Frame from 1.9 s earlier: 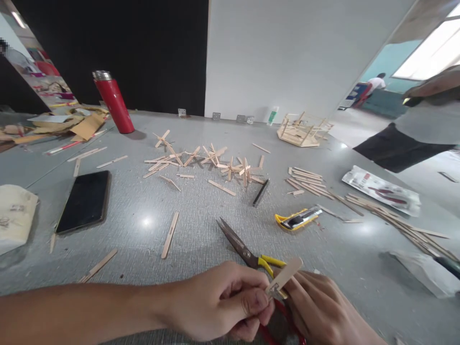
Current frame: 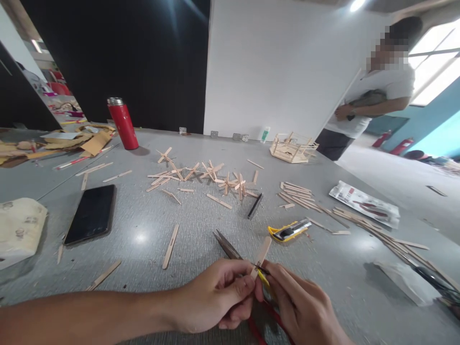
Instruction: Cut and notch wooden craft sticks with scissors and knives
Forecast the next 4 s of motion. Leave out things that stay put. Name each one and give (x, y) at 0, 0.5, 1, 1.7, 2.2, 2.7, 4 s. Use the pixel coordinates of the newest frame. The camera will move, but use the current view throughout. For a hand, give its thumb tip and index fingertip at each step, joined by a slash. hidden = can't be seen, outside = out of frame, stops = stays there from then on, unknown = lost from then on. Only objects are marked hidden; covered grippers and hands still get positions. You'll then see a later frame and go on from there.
notched wooden craft stick: (261, 258) (259, 258) (258, 262) (263, 264) (266, 276) (260, 274) (264, 268)
slim craft knife: (273, 278) (276, 281) (277, 280) (279, 283) (299, 276) (302, 270) (302, 249)
left hand: (262, 276)/(256, 298) (263, 273)/(250, 296) (264, 279)/(249, 299) (261, 277)/(253, 302) (264, 282)/(265, 307) (262, 275)/(258, 299) (259, 268)/(254, 287)
right hand: (274, 277)/(256, 268) (267, 275)/(260, 289) (263, 277)/(261, 299) (265, 275)/(266, 298) (276, 267)/(270, 249) (275, 261)/(282, 288) (287, 246)/(282, 243)

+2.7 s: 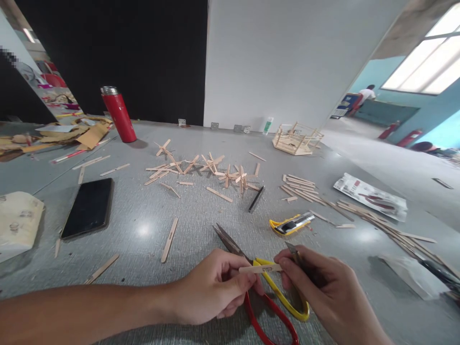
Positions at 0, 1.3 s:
slim craft knife: (306, 265) (305, 243)
left hand: (264, 270)/(259, 295) (260, 263)/(255, 282)
right hand: (277, 256)/(284, 283) (290, 240)/(284, 237)

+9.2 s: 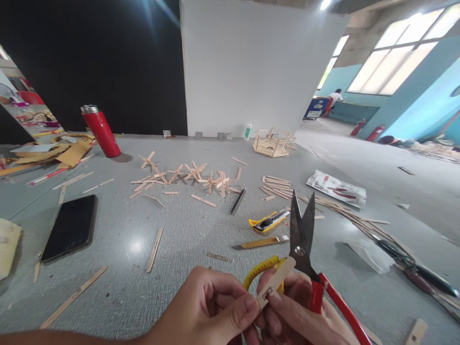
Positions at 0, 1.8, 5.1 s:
notched wooden craft stick: (273, 284) (231, 243) (239, 238)
left hand: (273, 294)/(281, 342) (240, 253)/(240, 260) (238, 274)/(240, 262)

